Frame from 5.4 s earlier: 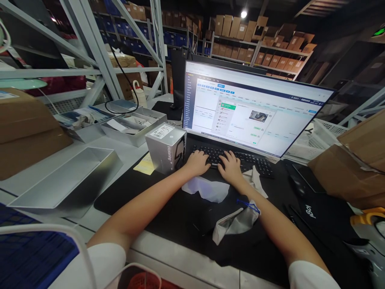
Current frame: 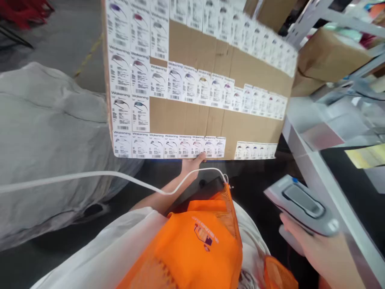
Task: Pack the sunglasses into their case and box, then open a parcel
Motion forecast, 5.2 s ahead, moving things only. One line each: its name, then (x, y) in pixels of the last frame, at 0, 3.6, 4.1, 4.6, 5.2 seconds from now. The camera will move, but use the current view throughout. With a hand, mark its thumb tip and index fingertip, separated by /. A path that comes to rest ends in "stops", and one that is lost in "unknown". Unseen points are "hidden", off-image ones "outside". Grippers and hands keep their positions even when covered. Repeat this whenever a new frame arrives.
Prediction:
gray handheld barcode scanner: (304, 209) hidden hidden outside outside
right hand: (280, 211)/(281, 203) outside outside outside outside

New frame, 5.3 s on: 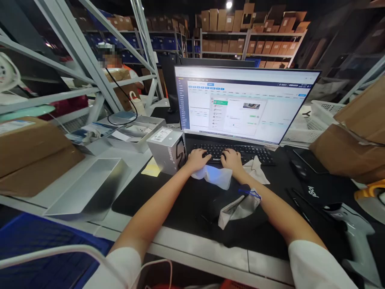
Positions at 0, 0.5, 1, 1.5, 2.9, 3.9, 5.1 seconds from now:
left hand: (209, 154)/(207, 151) (211, 157)/(207, 153) (210, 159)/(209, 154) (211, 159)/(209, 153) (211, 155)/(209, 150) (135, 121)/(143, 113) (146, 125)/(154, 122)
right hand: (222, 154)/(221, 152) (223, 153)/(223, 151) (226, 153)/(224, 152) (221, 154)/(221, 150) (228, 152)/(234, 147) (295, 168)/(299, 161) (297, 168)/(301, 162)

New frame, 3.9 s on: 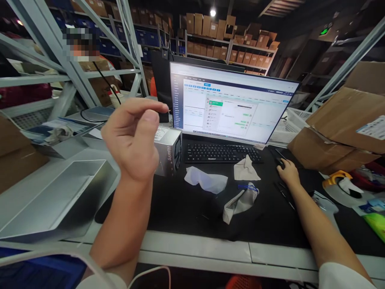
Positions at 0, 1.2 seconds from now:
left hand: (155, 114)/(164, 106) (168, 118)/(176, 116)

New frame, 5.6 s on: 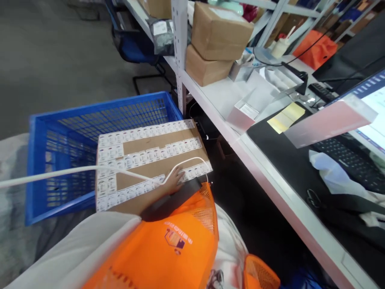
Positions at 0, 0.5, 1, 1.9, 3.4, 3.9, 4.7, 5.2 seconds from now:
cardboard sheet with barcode labels: (150, 163) (183, 167) (252, 174) stops
sunglasses lens in translucent sleeve: (334, 174) (334, 174) (334, 174) (331, 176) (334, 174) (325, 176) (328, 177) (336, 178)

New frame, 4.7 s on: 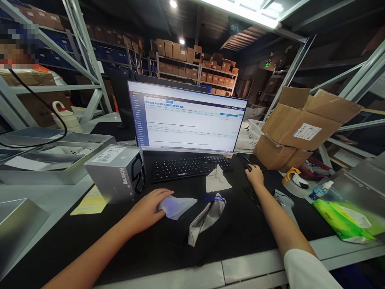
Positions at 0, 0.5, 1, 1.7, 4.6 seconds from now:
left hand: (160, 208)/(173, 193) (169, 199)/(174, 190) (180, 182)/(174, 174) (181, 182)/(177, 172) unknown

